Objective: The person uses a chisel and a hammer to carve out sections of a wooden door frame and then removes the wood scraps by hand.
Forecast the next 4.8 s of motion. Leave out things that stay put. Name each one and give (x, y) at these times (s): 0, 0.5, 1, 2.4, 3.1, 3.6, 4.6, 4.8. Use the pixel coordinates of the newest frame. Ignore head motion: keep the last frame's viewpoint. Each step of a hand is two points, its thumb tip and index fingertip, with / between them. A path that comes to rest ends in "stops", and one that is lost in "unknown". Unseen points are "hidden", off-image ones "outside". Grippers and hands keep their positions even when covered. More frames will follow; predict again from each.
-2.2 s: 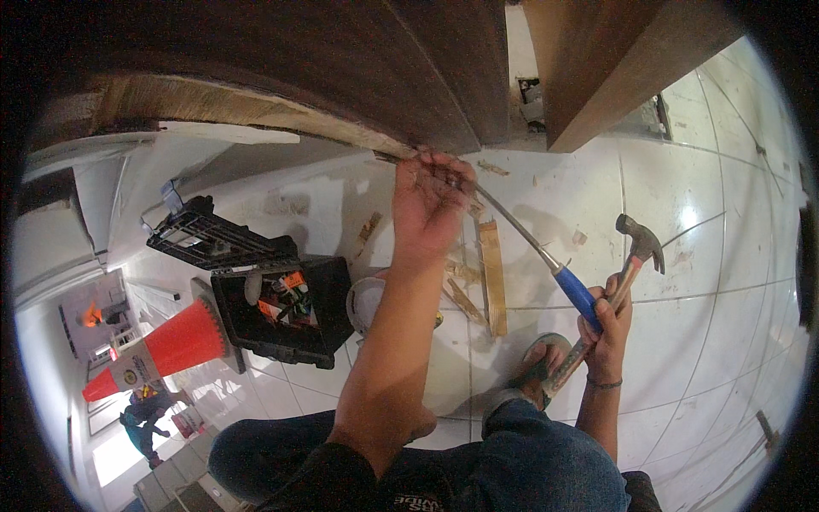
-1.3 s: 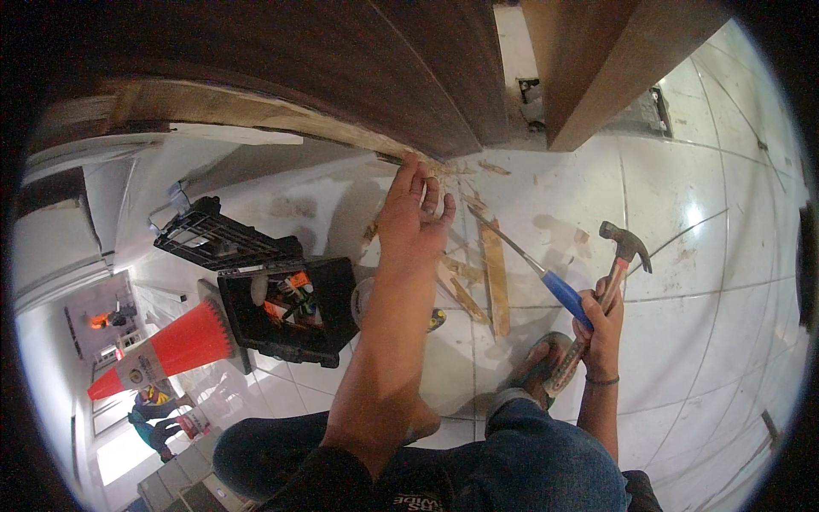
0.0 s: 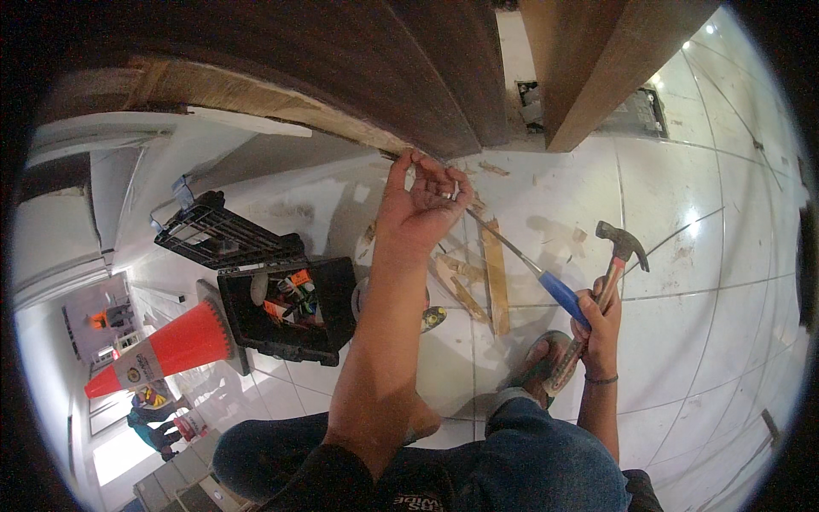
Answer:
blue-handled chisel: (539, 273) (541, 268) (562, 256) (562, 129) (559, 129) (562, 116) (563, 103) (562, 100)
claw hammer: (603, 303) (605, 298) (624, 293) (659, 276) (656, 278) (666, 274) (688, 264) (686, 261)
left hand: (411, 153)/(415, 159) (407, 147)/(410, 156) (511, 240)/(511, 222) (546, 105)/(532, 99) (542, 109)/(529, 103) (553, 99)/(528, 89) (561, 85)/(526, 85) (558, 85)/(525, 83)
right hand: (585, 295)/(598, 293) (588, 290)/(600, 287) (612, 286)/(622, 276) (691, 245)/(660, 237) (689, 246)/(656, 236) (698, 248)/(668, 233) (718, 242)/(694, 227) (717, 239)/(690, 230)

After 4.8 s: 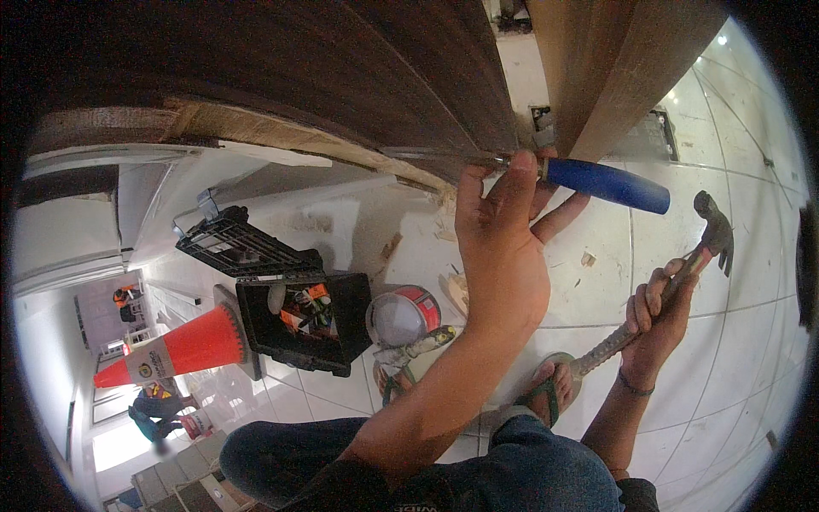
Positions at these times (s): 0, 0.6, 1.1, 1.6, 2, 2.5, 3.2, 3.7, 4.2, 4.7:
blue-handled chisel: (541, 169) (547, 165) (555, 158) (470, 153) (517, 176) (524, 166) (525, 169) (535, 164) (554, 158) (554, 163)
claw hammer: (665, 297) (664, 293) (668, 288) (680, 277) (653, 281) (653, 272) (652, 275) (658, 276) (669, 296) (665, 291)
left hand: (534, 162)/(514, 150) (538, 155)/(520, 144) (549, 152)/(527, 142) (458, 151)/(448, 143) (507, 166)/(496, 153) (512, 158)/(501, 148) (513, 161)/(501, 152) (522, 156)/(508, 145) (538, 151)/(528, 141) (543, 155)/(528, 148)
right hand: (698, 276)/(672, 269) (693, 272)/(668, 265) (698, 263)/(665, 262) (708, 257)/(684, 247) (686, 257)/(659, 249) (686, 250)/(656, 246) (686, 255)/(657, 249) (689, 256)/(660, 249) (691, 272)/(665, 264) (685, 267)/(661, 265)

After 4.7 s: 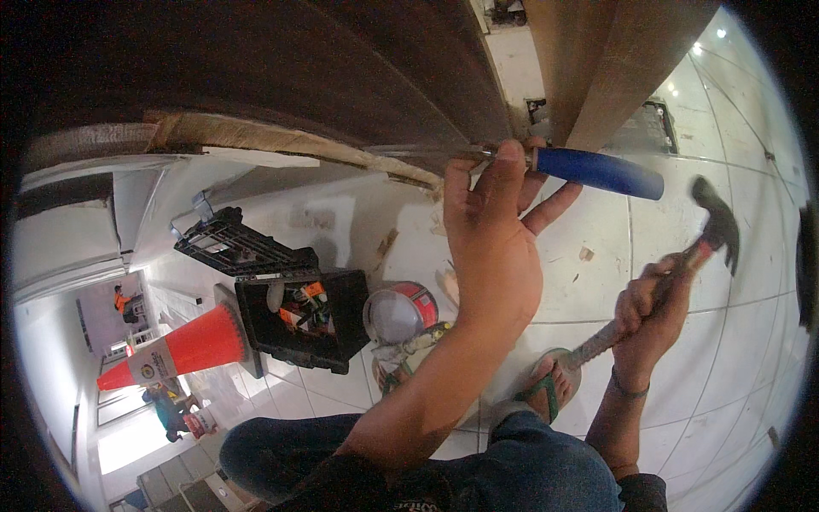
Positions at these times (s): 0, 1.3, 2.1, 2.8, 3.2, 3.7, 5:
blue-handled chisel: (531, 159) (538, 180) (518, 162) (531, 141) (416, 170) (409, 304) (274, 266)
claw hammer: (659, 293) (645, 296) (669, 294) (691, 291) (675, 280) (527, 357) (575, 338)
left hand: (516, 151)/(504, 144) (521, 168)/(509, 149) (496, 146)/(490, 140) (504, 128)/(495, 127) (391, 167)/(386, 155) (344, 278)/(351, 234) (214, 236)/(247, 186)

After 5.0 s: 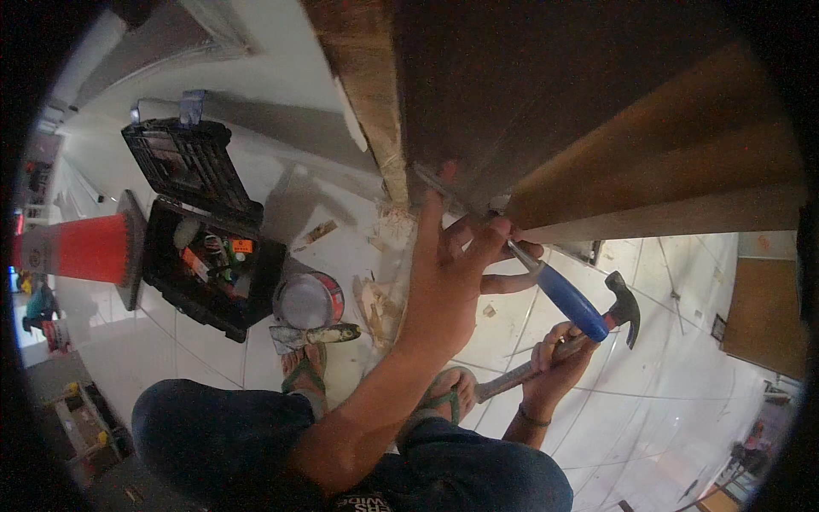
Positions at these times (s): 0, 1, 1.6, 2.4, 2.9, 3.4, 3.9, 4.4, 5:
blue-handled chisel: (532, 265) (542, 234) (564, 240) (548, 235) (552, 233) (563, 230) (553, 228) (550, 229) (557, 231)
claw hammer: (572, 348) (566, 335) (583, 338) (576, 339) (579, 343) (587, 337) (585, 341) (577, 345) (575, 346)
left hand: (500, 218)/(457, 171) (517, 201)/(490, 174) (537, 204)/(505, 177) (522, 202)/(492, 177) (524, 201)/(493, 175) (536, 203)/(506, 179) (524, 197)/(490, 173) (523, 199)/(494, 177) (534, 201)/(504, 179)
right hand: (598, 336)/(573, 328) (596, 323)/(571, 318) (608, 329)/(586, 323) (601, 329)/(577, 324) (605, 333)/(581, 327) stops

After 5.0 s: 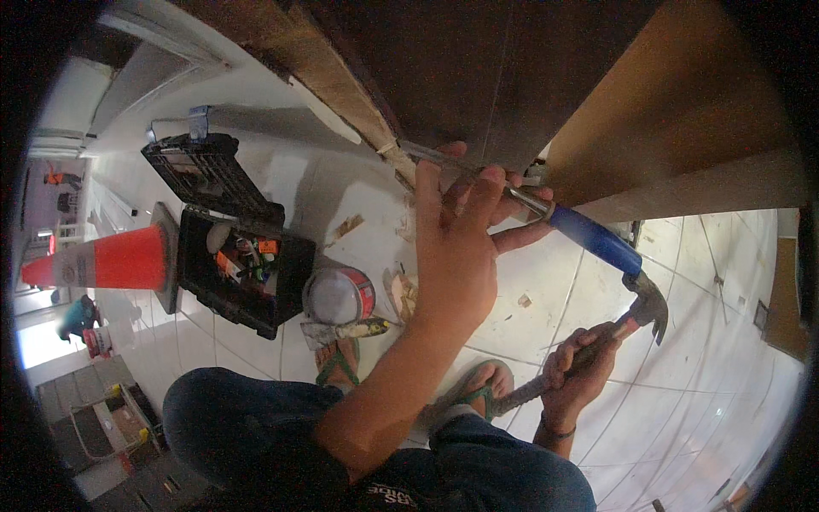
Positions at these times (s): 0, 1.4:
blue-handled chisel: (544, 210) (564, 191)
claw hammer: (589, 352) (607, 329)
left hand: (502, 172)/(471, 148) (523, 160)/(499, 139)
right hand: (628, 337)/(602, 328) (645, 319)/(619, 308)

